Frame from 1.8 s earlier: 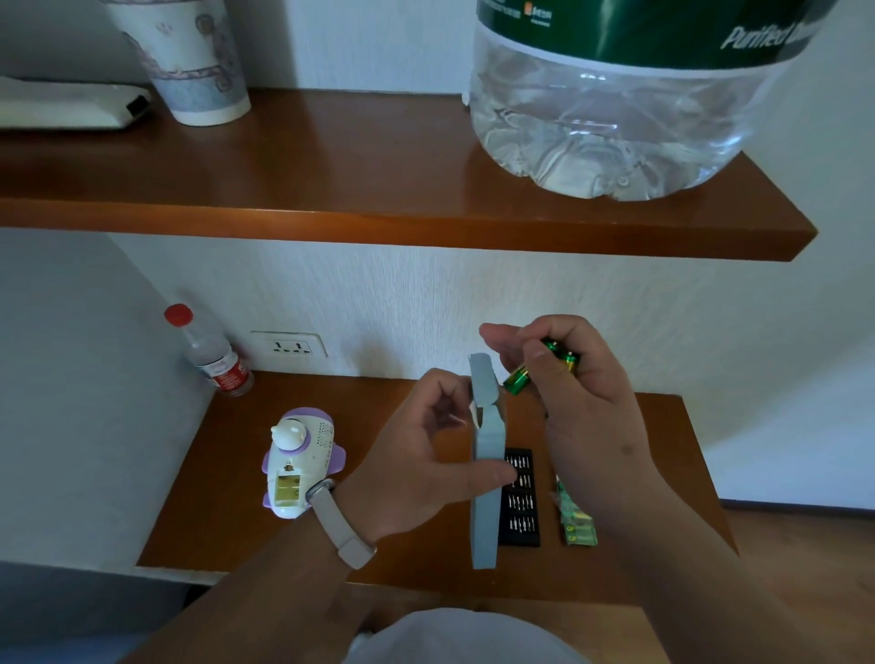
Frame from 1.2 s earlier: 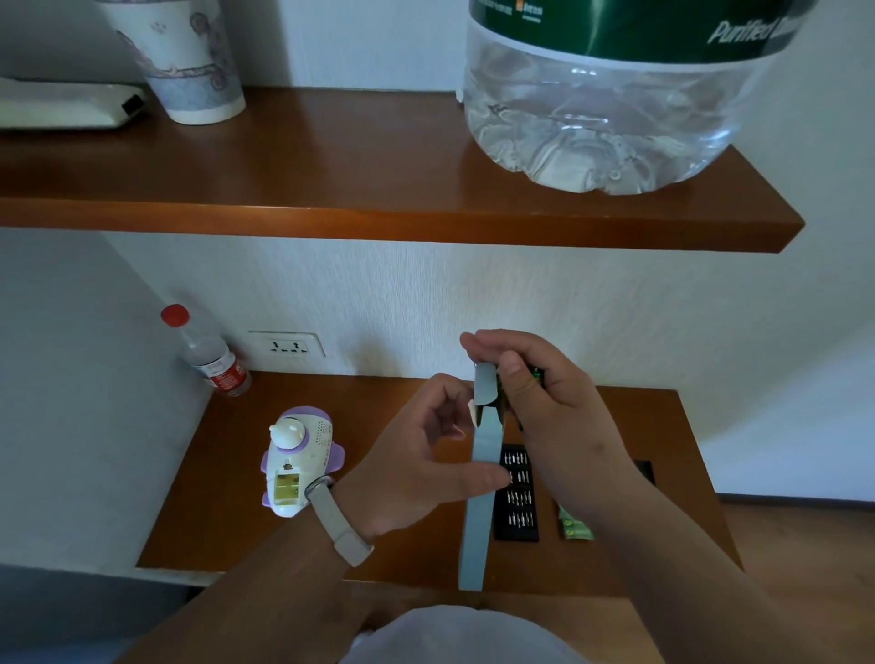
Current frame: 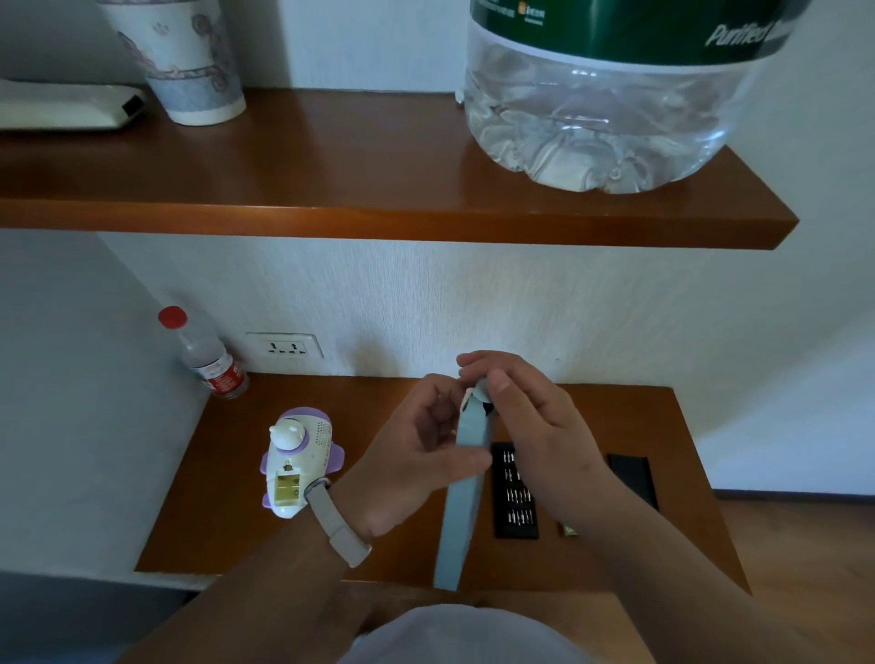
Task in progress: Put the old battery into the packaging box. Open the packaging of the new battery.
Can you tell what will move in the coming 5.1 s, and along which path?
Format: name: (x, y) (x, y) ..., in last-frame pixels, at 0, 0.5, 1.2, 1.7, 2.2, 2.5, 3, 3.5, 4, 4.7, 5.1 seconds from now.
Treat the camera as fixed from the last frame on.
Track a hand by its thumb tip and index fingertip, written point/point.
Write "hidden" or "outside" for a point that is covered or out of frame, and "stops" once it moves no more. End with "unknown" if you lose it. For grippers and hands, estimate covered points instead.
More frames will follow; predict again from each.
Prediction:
light blue cardboard box: (463, 490) (449, 479) (447, 501) (451, 505) (448, 523) (439, 531) (443, 530) (449, 494) (446, 496) (453, 489) (466, 484)
left hand: (491, 449)/(481, 406) (450, 389)/(479, 391) (447, 387)/(481, 408) (460, 417)/(481, 412) (453, 447)/(467, 428) (442, 437)/(455, 436) (443, 445)/(456, 432) (437, 433)/(487, 452) (434, 478)/(461, 466) (471, 486)/(437, 484) (486, 482)/(438, 465)
right hand: (491, 372)/(458, 373) (483, 387)/(487, 367) (476, 415)/(471, 398) (483, 414)/(473, 414) (468, 434)/(455, 435) (456, 441)/(436, 440) (452, 444)/(442, 440) (478, 421)/(476, 420) (480, 435)/(477, 435) (532, 498)/(534, 485) (561, 513)/(555, 496)

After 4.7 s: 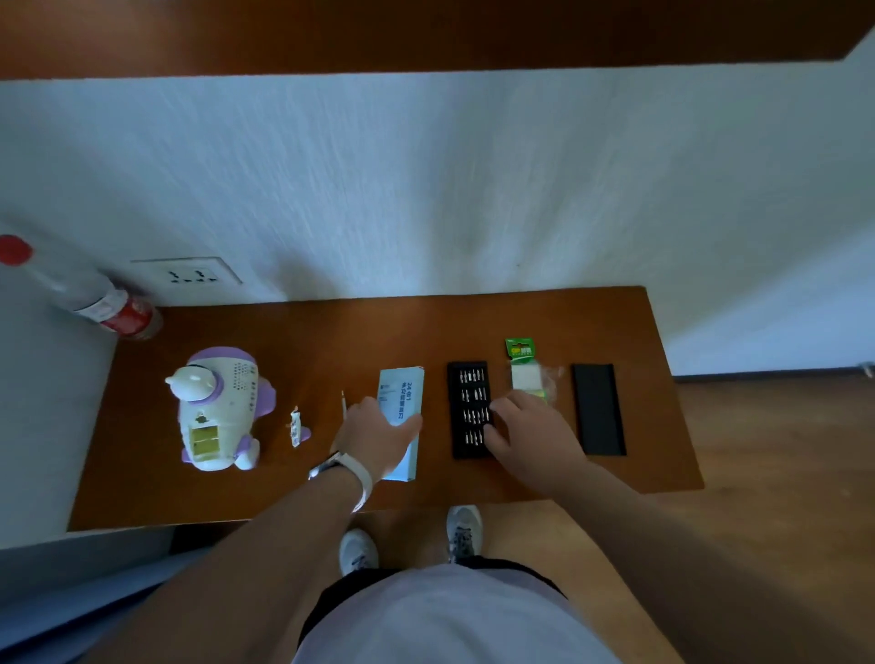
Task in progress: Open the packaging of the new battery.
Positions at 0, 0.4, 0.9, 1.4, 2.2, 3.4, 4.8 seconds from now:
light blue cardboard box: (399, 422) (425, 409) (461, 398) stops
green and white battery pack with clear wrap: (526, 376) (526, 376) (526, 376) (541, 389) (547, 382) (531, 381) (531, 368)
left hand: (422, 414)/(387, 413) (441, 406)/(389, 392) (477, 399)/(457, 369) (547, 426)/(524, 399) (545, 423)/(518, 374) (523, 409)/(505, 396) (504, 410)/(494, 385)
right hand: (487, 422)/(490, 407) (518, 433)/(514, 414) (572, 401)/(570, 388) (557, 404)/(550, 382) (555, 392)/(549, 385) (530, 383)/(515, 381) (516, 373)/(519, 374)

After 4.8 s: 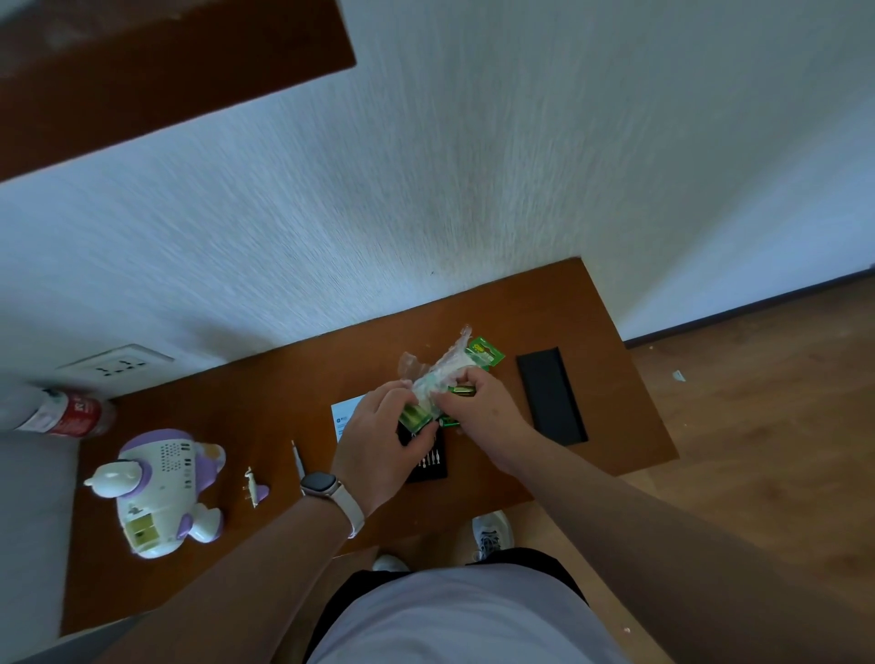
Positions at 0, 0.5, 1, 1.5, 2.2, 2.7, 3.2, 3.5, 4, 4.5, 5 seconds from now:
green and white battery pack with clear wrap: (446, 382) (443, 393) (447, 392) (458, 391) (471, 379) (469, 372) stops
green and gold AA battery: hidden hidden (533, 321) (533, 321) (533, 321) (533, 321) (533, 321) (528, 335) (536, 334) (570, 371) (522, 383)
green and gold AA battery: hidden hidden hidden hidden (527, 408) (484, 400) (471, 399) (462, 397) (502, 392) (510, 386) (462, 397)
left hand: (431, 430)/(415, 407) (431, 437)/(417, 417) (435, 432)/(419, 415) (460, 425)/(437, 414) (482, 413)/(469, 409) (470, 392)/(481, 395) (457, 387)/(470, 397) (454, 386)/(459, 397) (505, 385)/(495, 388) (512, 377)/(499, 376) (470, 396)/(458, 396)
right hand: (432, 390)/(440, 389) (439, 398)/(450, 396) (450, 397)/(461, 397) (507, 401)/(502, 398) (527, 413)/(517, 397) (480, 400)/(480, 395) (490, 373)/(490, 372) (540, 344)/(541, 330) (540, 354)/(540, 349) (546, 402)/(547, 394) (500, 395)/(500, 391)

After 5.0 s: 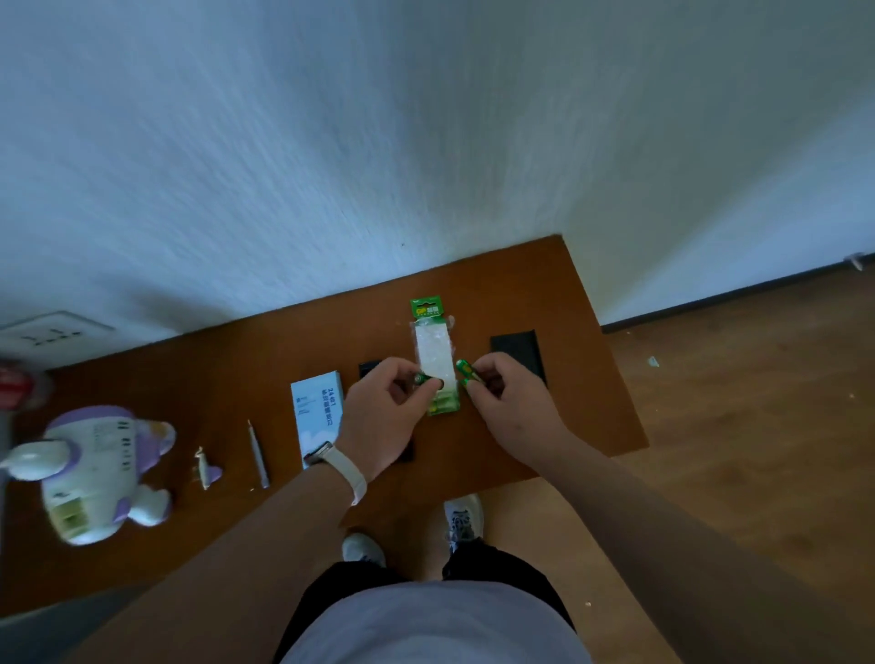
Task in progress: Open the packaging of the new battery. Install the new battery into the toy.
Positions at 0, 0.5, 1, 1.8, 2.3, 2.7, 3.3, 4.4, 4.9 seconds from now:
green and gold AA battery: (469, 372) (120, 490) outside outside outside outside outside outside (21, 528)
green and gold AA battery: (428, 379) (252, 423) (70, 539) outside (5, 542) (30, 506) (48, 509) (72, 506) (55, 519)
left hand: (437, 378)/(423, 378) (271, 419)/(257, 423) (95, 533)/(78, 534) (3, 574)/outside (11, 554)/outside (21, 523)/(27, 492) (55, 523)/(38, 508) (62, 522)/(66, 504) (37, 532)/(69, 501)
right hand: (469, 378)/(468, 375) (308, 407)/(310, 400) (121, 503)/(116, 499) (59, 545)/(46, 533) (56, 532)/(59, 510) (48, 523)/(49, 498) (48, 521)/(49, 498) (60, 516)/(58, 494) (60, 519)/(56, 495)

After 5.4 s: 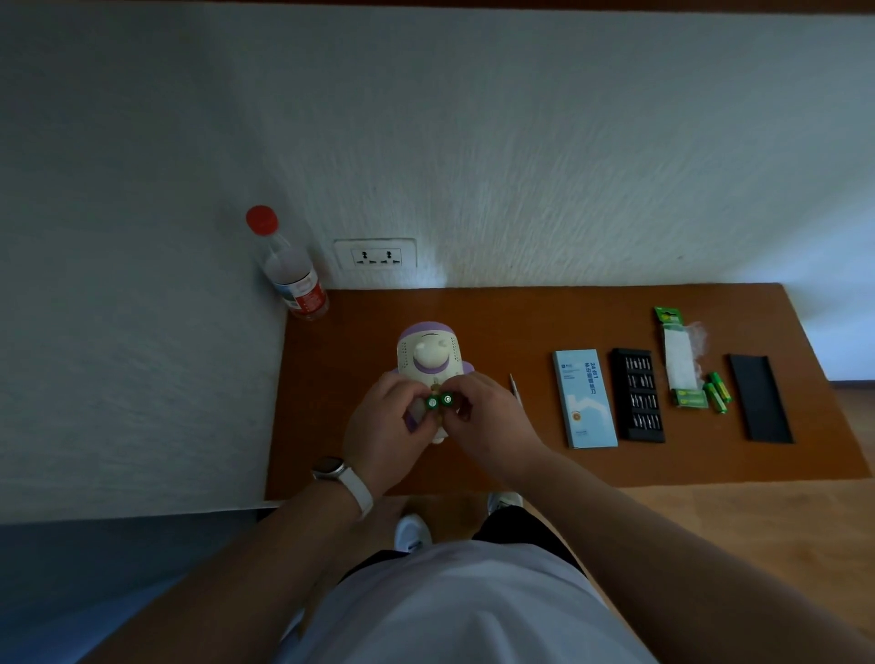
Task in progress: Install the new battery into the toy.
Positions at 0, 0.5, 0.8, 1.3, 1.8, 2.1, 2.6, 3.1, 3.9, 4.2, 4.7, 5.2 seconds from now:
green and gold AA battery: (715, 398) (715, 398) (715, 398) (715, 398) (715, 398) (715, 398) (715, 398) (715, 398) (713, 400) (727, 390) (696, 370) (584, 381)
green and gold AA battery: (720, 387) (720, 387) (720, 387) (720, 387) (720, 387) (720, 387) (720, 387) (720, 387) (732, 383) (758, 383) (731, 369) (616, 373)
left hand: (434, 412)/(426, 396) (428, 412)/(424, 397) (429, 412)/(423, 400) (475, 425)/(479, 388) (589, 428)/(590, 388) (674, 432)/(651, 406) (754, 412)/(741, 385) (731, 413)/(714, 389) (712, 405)/(709, 395) (720, 392)/(715, 383) (693, 380)/(695, 374) (583, 391)/(580, 386)
right hand: (443, 404)/(436, 385) (445, 406)/(442, 392) (459, 405)/(460, 393) (503, 423)/(508, 394) (620, 443)/(619, 412) (727, 441)/(715, 420) (800, 423)/(787, 407) (766, 393)/(760, 387) (737, 384)/(750, 388) (765, 385)/(777, 391) (741, 374)/(740, 374) (624, 379)/(624, 374)

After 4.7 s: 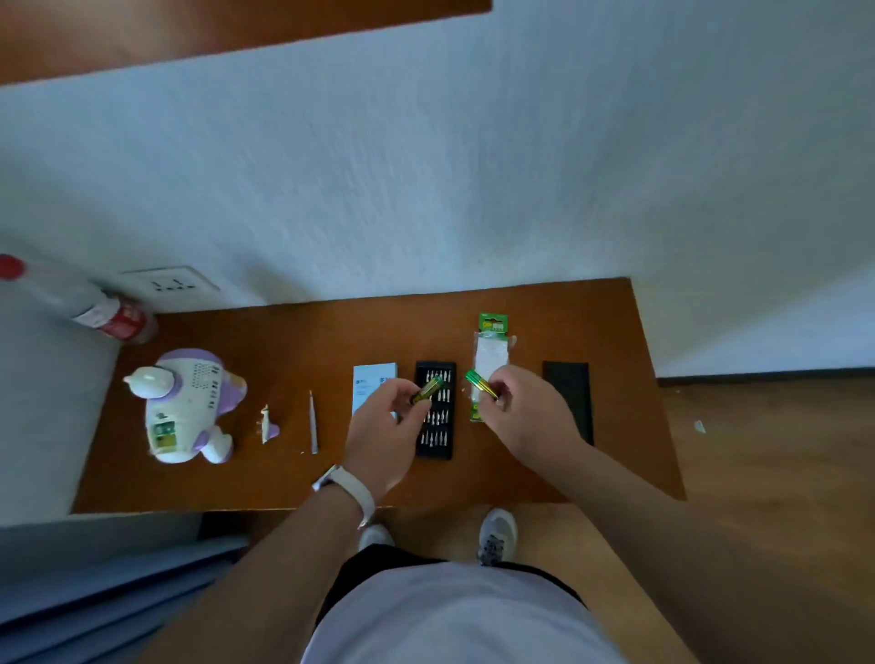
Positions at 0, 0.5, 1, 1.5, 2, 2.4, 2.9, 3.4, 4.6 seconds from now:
green and gold AA battery: (427, 390) (271, 410) (156, 460) (133, 482) (108, 470) (113, 470) (125, 480) (94, 471) (104, 444)
green and gold AA battery: (483, 386) (321, 398) (194, 449) (174, 468) (169, 452) (160, 458) (143, 456) (113, 448) (109, 467)
left hand: (424, 401)/(421, 395) (270, 420)/(265, 415) (158, 475)/(150, 464) (134, 495)/(125, 489) (110, 481)/(97, 470) (117, 478)/(106, 464) (136, 487)/(132, 469) (95, 482)/(111, 466) (95, 454)/(109, 422)
right hand: (479, 393)/(486, 392) (312, 407)/(323, 400) (181, 461)/(189, 456) (160, 475)/(168, 470) (157, 462)/(161, 442) (149, 465)/(148, 449) (128, 467)/(122, 456) (100, 464)/(88, 453) (101, 457)/(103, 454)

